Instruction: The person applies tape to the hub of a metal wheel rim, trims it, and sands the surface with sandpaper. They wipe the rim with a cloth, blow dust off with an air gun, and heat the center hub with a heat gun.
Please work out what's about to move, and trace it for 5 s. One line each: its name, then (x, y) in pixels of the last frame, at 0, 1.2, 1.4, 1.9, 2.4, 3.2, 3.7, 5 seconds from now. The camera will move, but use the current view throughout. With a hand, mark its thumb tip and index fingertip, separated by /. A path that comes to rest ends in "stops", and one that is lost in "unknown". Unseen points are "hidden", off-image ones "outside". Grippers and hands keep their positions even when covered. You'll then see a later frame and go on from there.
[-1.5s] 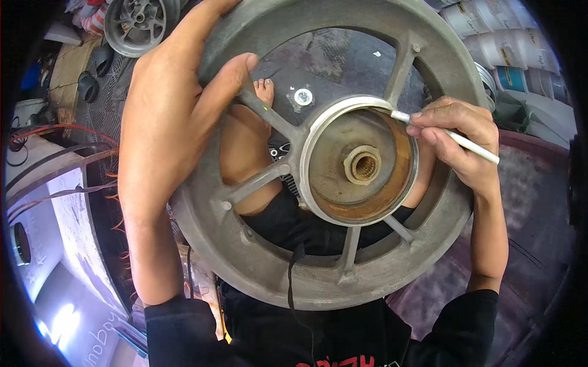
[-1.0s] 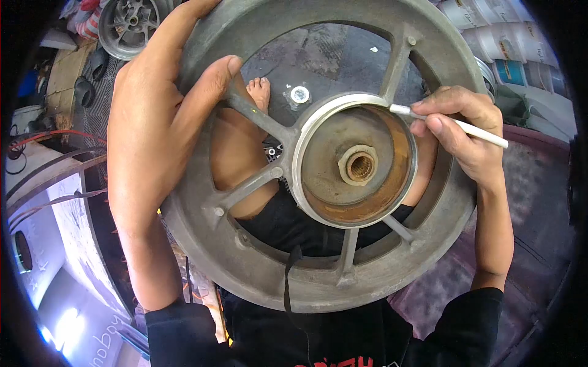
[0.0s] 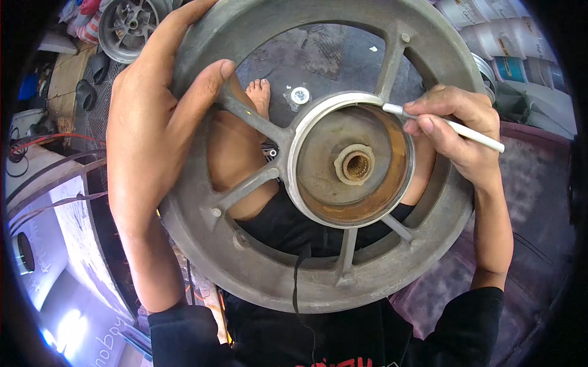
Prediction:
gray spoked metal wheel rim: hidden (340, 149) (340, 149) (339, 149) (340, 149) (342, 150) (359, 154) (367, 159)
white craft knife: (445, 127) (441, 131) (443, 127) (441, 127) (444, 128) (443, 132) (441, 130) (530, 128)
right hand: (418, 120)/(412, 110) (414, 124)/(407, 112) (416, 120)/(407, 110) (412, 121)/(406, 111) (415, 122)/(408, 112) (415, 132)/(408, 120) (413, 129)/(409, 120) (531, 109)/(520, 95)

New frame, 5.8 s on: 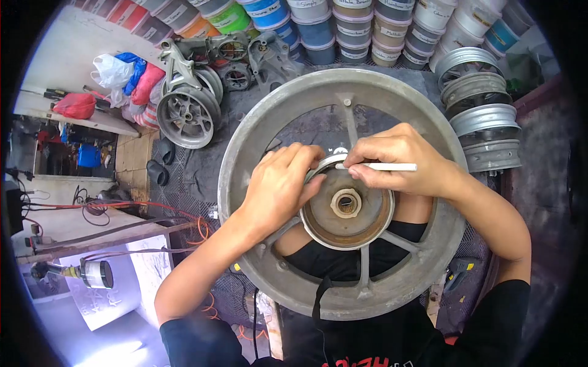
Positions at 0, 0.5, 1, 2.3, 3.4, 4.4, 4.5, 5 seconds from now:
white craft knife: (377, 167) (373, 166) (381, 163) (358, 163) (356, 160) (353, 162) (354, 160) (364, 160)
thin strip of white tape: hidden hidden hidden (296, 208) (296, 190) (304, 178) (308, 172) (312, 176)
left hand: (319, 181)/(318, 156) (319, 174)/(324, 149) (320, 182)/(324, 166) (288, 219)/(286, 210) (292, 199)/(288, 190) (301, 194)/(297, 178) (305, 191)/(302, 167) (308, 183)/(315, 156)
right hand: (358, 173)/(357, 165) (353, 173)/(353, 165) (359, 174)/(358, 168) (336, 175)/(335, 171) (331, 172)/(331, 170) (332, 174)/(329, 170) (332, 173)/(329, 169) (336, 175)/(341, 173)

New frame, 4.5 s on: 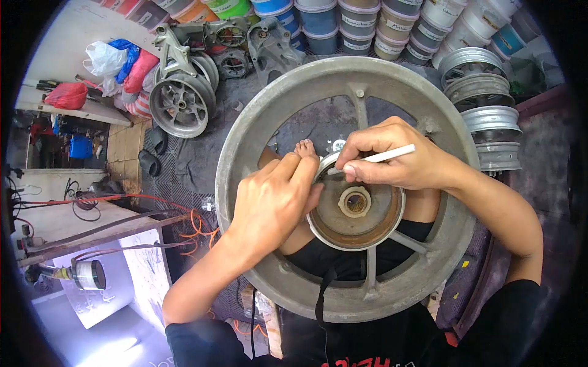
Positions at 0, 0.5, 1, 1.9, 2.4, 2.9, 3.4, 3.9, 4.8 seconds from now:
gray spoked metal wheel rim: (351, 195) (350, 194) (350, 195) (267, 198) (257, 203) (305, 196) (352, 198) stops
white craft knife: (373, 159) (384, 159) (445, 177) (436, 199) (436, 199) (436, 199) (436, 199) (436, 199) hidden
dark piece of sandpaper: hidden hidden hidden (427, 157) (427, 153) (504, 147) (372, 309) (359, 315) (343, 292)
thin strip of white tape: (320, 169) (328, 174) (338, 182) hidden hidden hidden hidden hidden hidden
left hand: (316, 189)/(314, 163) (320, 180)/(331, 152) (324, 211)/(329, 186) (232, 226)/(230, 227) (228, 240)/(220, 234) (216, 234)/(206, 227) (348, 345)/(323, 293) (376, 327)/(333, 267) (327, 308)/(321, 285)
right hand: (351, 173)/(345, 167) (356, 174)/(359, 172) (430, 195)/(412, 185) (424, 188)/(425, 182) (429, 161)/(431, 161) (510, 162)/(513, 158) (396, 314)/(406, 306) (384, 333)/(387, 326) (349, 307)/(353, 292)

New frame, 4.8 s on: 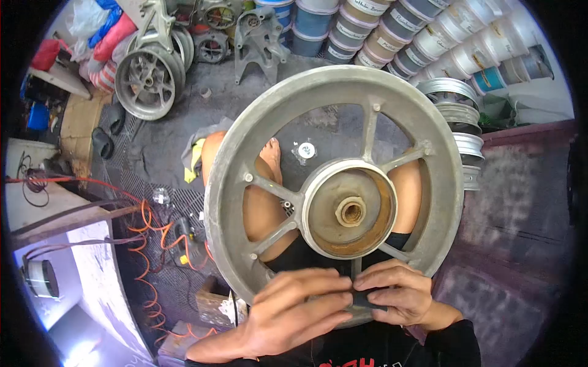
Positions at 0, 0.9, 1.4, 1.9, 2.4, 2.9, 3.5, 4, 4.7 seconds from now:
gray spoked metal wheel rim: (342, 202) (346, 204) (347, 204) (346, 204) (352, 203) stops
dark piece of sandpaper: (365, 299) (340, 257) (336, 257) (329, 254) hidden hidden hidden hidden hidden
left hand: (343, 316)/(347, 295) (254, 213)/(234, 180) (250, 210)/(230, 176) (226, 195)/(209, 155) (229, 197)/(218, 157) (228, 198)/(216, 160) (232, 198)/(220, 159) (234, 200)/(221, 162) (237, 204)/(227, 165)
right hand: (363, 312)/(366, 298) (353, 271)/(343, 251) (351, 272)/(341, 253) (343, 270)/(331, 249) (416, 225)/(409, 218) (375, 271)/(361, 255) (418, 218)/(413, 210) (418, 217)/(406, 208) (402, 256)/(398, 249)

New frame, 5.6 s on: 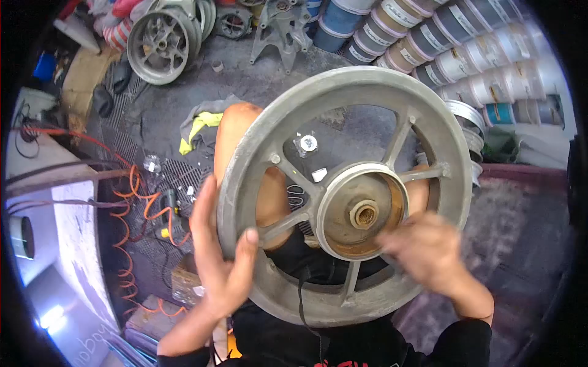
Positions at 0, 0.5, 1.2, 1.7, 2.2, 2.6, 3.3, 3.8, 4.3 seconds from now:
gray spoked metal wheel rim: (353, 204) (393, 221) (398, 225) (374, 209) (357, 207) (353, 205) (315, 202) (322, 194) (309, 193)
dark piece of sandpaper: hidden (478, 105) (428, 298) (349, 252) (325, 246) hidden hidden hidden hidden
left hand: (251, 234)/(204, 183) (257, 249)/(205, 188) (419, 103)/(430, 78) (290, 145)/(293, 82) (262, 160)/(263, 103) (257, 157)/(256, 106) (250, 159)/(244, 108) (247, 159)/(247, 108) (253, 153)/(247, 101)
right hand: (396, 248)/(389, 236) (492, 109)/(489, 98) (431, 308)/(427, 298) (358, 260)/(357, 246) (333, 256)/(332, 242) (358, 275)/(352, 262) (379, 269)/(369, 257) (361, 273)/(353, 259) (415, 225)/(410, 218)

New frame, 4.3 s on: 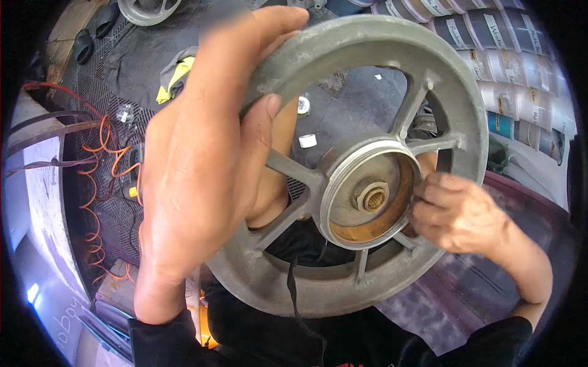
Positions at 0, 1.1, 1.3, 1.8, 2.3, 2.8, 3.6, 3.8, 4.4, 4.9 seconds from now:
gray spoked metal wheel rim: (362, 183) (386, 175) (383, 170) (384, 188) (423, 207) (419, 219) (407, 194) (401, 190) (372, 192) (385, 183)
dark piece of sandpaper: hidden hidden hidden hidden (508, 143) (444, 278) (332, 240) (331, 245) (334, 247) (335, 249)
left hand: (270, 102)/(287, 11) (265, 105)/(283, 13) (257, 104)/(273, 6) (243, 215)/(179, 135) (250, 242)/(188, 130) (433, 81)/(437, 38) (304, 71)/(369, 18) (313, 74)/(365, 18) (291, 78)/(354, 16) (303, 77)/(356, 2)
right hand: (429, 224)/(425, 215) (435, 219)/(436, 210) (433, 230)/(434, 220) (434, 215)/(425, 208) (518, 150)/(517, 135) (453, 285)/(452, 271) (340, 251)/(341, 234) (343, 258)/(340, 238) (430, 225)/(428, 216) (342, 256)/(339, 239)

